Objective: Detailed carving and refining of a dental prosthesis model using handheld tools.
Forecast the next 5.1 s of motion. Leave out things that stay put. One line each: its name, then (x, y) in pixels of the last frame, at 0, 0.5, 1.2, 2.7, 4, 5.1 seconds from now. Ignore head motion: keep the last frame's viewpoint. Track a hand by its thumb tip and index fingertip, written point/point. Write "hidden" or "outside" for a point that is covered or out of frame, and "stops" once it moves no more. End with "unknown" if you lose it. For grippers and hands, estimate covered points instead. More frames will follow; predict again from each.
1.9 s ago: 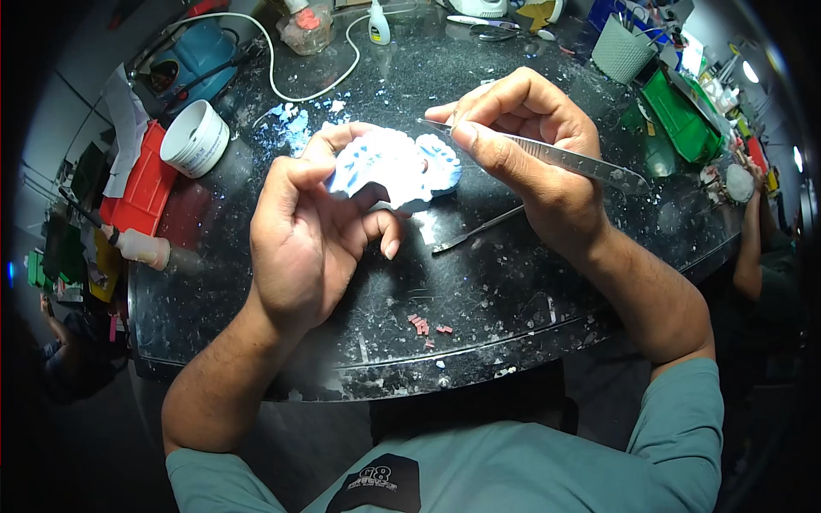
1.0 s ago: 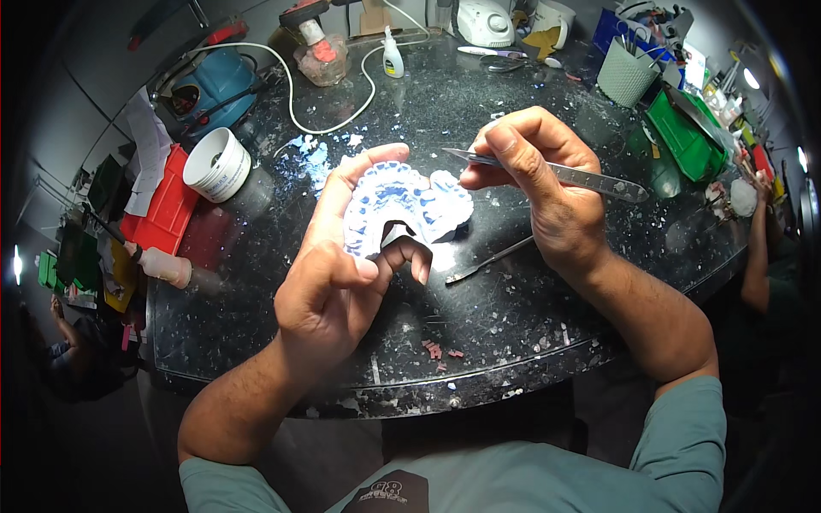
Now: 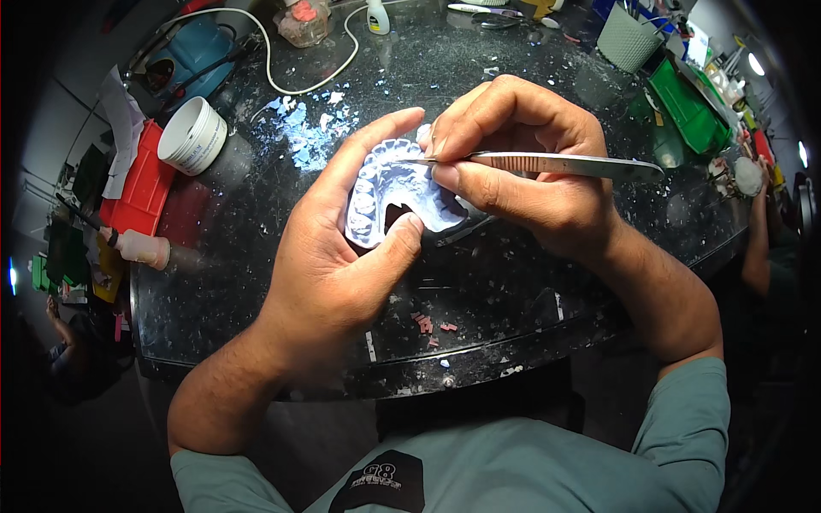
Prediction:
left hand: (432, 219)/(412, 114) (424, 230)/(414, 127) (424, 231)/(416, 122) (425, 232)/(413, 128) (421, 227)/(418, 125) (422, 221)/(406, 131)
right hand: (453, 182)/(451, 153) (454, 188)/(447, 161) (465, 185)/(460, 166) (448, 192)/(445, 175) (442, 188)/(440, 168) (440, 182)/(435, 163)

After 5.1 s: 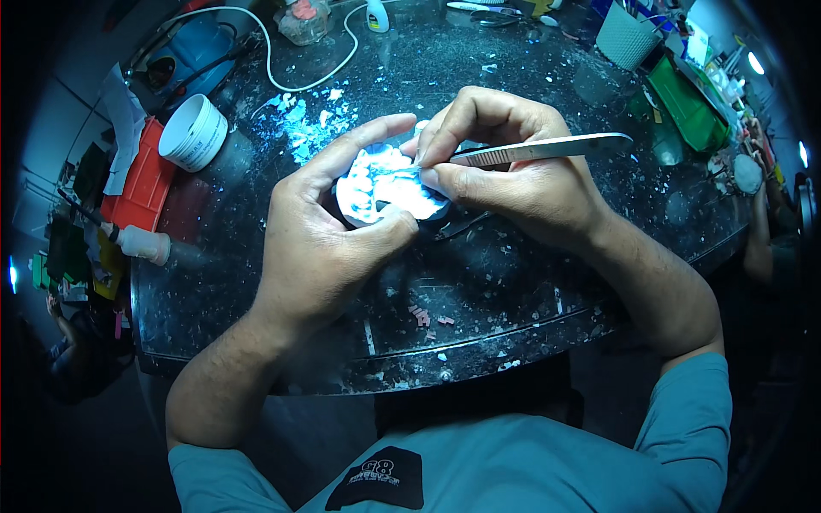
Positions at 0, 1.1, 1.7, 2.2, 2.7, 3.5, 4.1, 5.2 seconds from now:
blue dental arch cast: (389, 185) (387, 180) (386, 184) (386, 188) (385, 186) (381, 169) (366, 156) (374, 187)
steel scalpel with flat ribbed handle: (512, 153) (509, 145) (519, 157) (514, 152) (513, 153) (538, 144) (527, 167) (507, 250)
left hand: (417, 214)/(402, 127) (407, 213)/(403, 122) (407, 212)/(392, 111) (401, 217)/(392, 114) (393, 217)/(391, 112) (392, 202)/(384, 104) (338, 138)/(379, 111) (329, 189)/(390, 144)
right hand: (436, 177)/(431, 158) (433, 169)/(432, 153) (436, 182)/(437, 163) (432, 183)/(436, 168) (435, 182)/(439, 162) (455, 160)/(457, 144) (459, 178)/(452, 154) (423, 210)/(416, 192)

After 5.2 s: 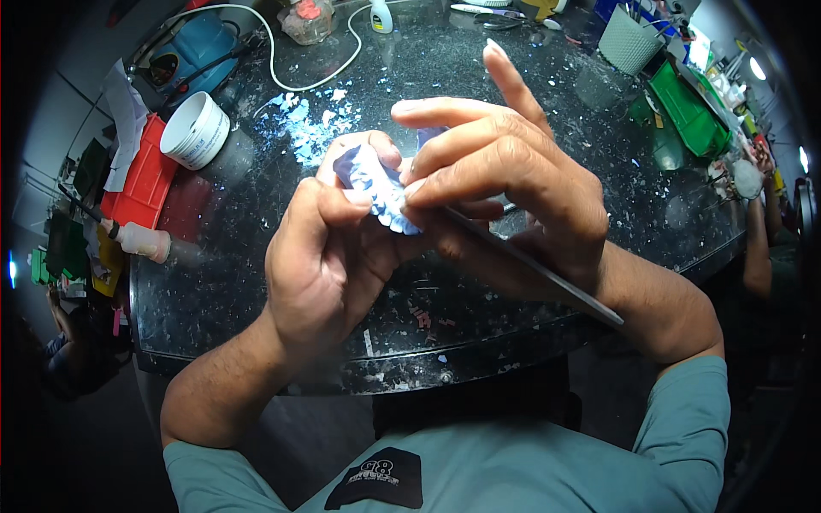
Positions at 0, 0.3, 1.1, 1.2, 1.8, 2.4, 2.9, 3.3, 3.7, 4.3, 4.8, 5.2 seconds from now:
blue dental arch cast: (378, 187) (381, 201) (381, 205) (377, 210) (380, 208) (393, 211) (381, 217) (396, 237) (400, 240) (403, 244) stops
steel scalpel with flat ribbed handle: (511, 253) (509, 262) (509, 271) (509, 279) (503, 276) (537, 190) (536, 184) (518, 230) (523, 243) (534, 251) stops
left hand: (332, 189)/(395, 145) (346, 209)/(397, 155) (355, 205)/(396, 150) (362, 204)/(396, 153) (360, 202)/(395, 156) (329, 180)/(404, 185) (331, 176)/(400, 178) (378, 211)/(421, 179) (402, 206)/(428, 171) (400, 210)/(432, 168) (402, 218)/(433, 165) (401, 218)/(432, 171)
right hand: (426, 212)/(421, 194) (419, 226)/(415, 214) (415, 228)/(416, 210) (414, 231)/(418, 219) (419, 224)/(424, 211) (450, 185)/(452, 160) (449, 182)/(450, 157) (440, 219)/(445, 205) (449, 220)/(460, 209) (454, 218)/(468, 207) (453, 216)/(462, 203) (453, 218)/(462, 206)

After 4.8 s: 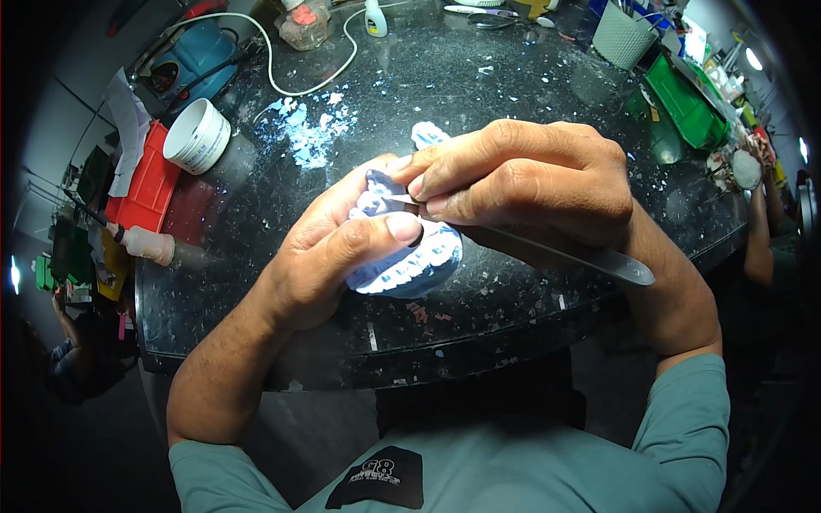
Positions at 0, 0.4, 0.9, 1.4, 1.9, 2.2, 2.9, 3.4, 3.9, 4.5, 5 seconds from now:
blue dental arch cast: (402, 242) (401, 244) (397, 242) (396, 243) (394, 245) (392, 242) (392, 244) (398, 246) (404, 251) (403, 243) (395, 210)
steel scalpel with flat ribbed handle: (523, 237) (521, 239) (519, 242) (519, 240) (520, 239) (517, 238) (515, 243) (522, 245) (524, 244) (519, 251) (519, 220)
left hand: (395, 214)/(427, 163) (394, 214)/(426, 169) (399, 207)/(427, 161) (395, 214)/(429, 166) (394, 218)/(432, 168) (393, 213)/(429, 164) (394, 212)/(424, 164) (398, 207)/(428, 166) (413, 237)/(431, 173) (397, 235)/(418, 173) (403, 185)/(419, 162)
right hand: (444, 211)/(452, 198) (444, 213)/(452, 201) (440, 215)/(462, 211) (446, 223)/(460, 215) (446, 215)/(448, 205) (442, 219)/(449, 211) (440, 225)/(440, 213) (443, 215)/(442, 201) (446, 231)/(456, 216) (438, 230)/(442, 213) (434, 202)/(445, 182)

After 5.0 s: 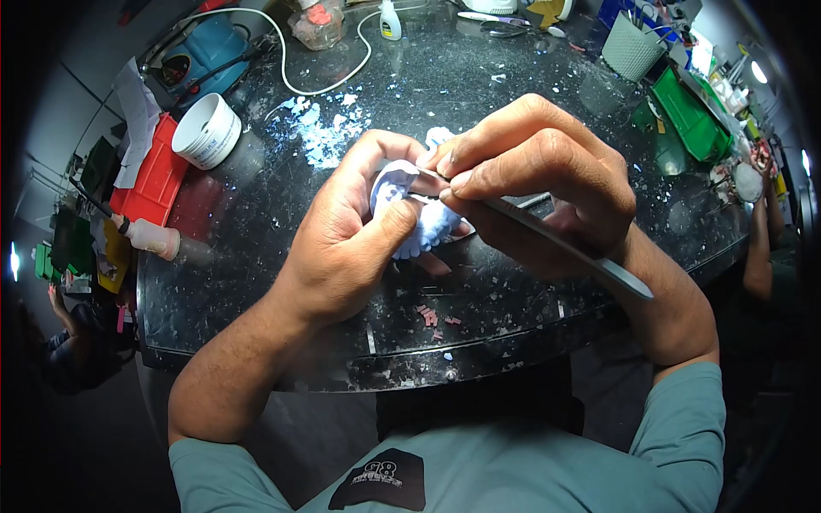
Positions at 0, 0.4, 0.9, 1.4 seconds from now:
blue dental arch cast: (413, 212) (390, 201) stops
steel scalpel with flat ribbed handle: (536, 226) (517, 249) (519, 236) (527, 226)
left hand: (423, 187)/(438, 165) (426, 196)/(427, 169) (420, 214)/(407, 195) (424, 216)/(405, 193)
right hand: (453, 205)/(467, 186) (448, 217)/(457, 206) (443, 220)/(444, 202) (440, 216)/(444, 203)

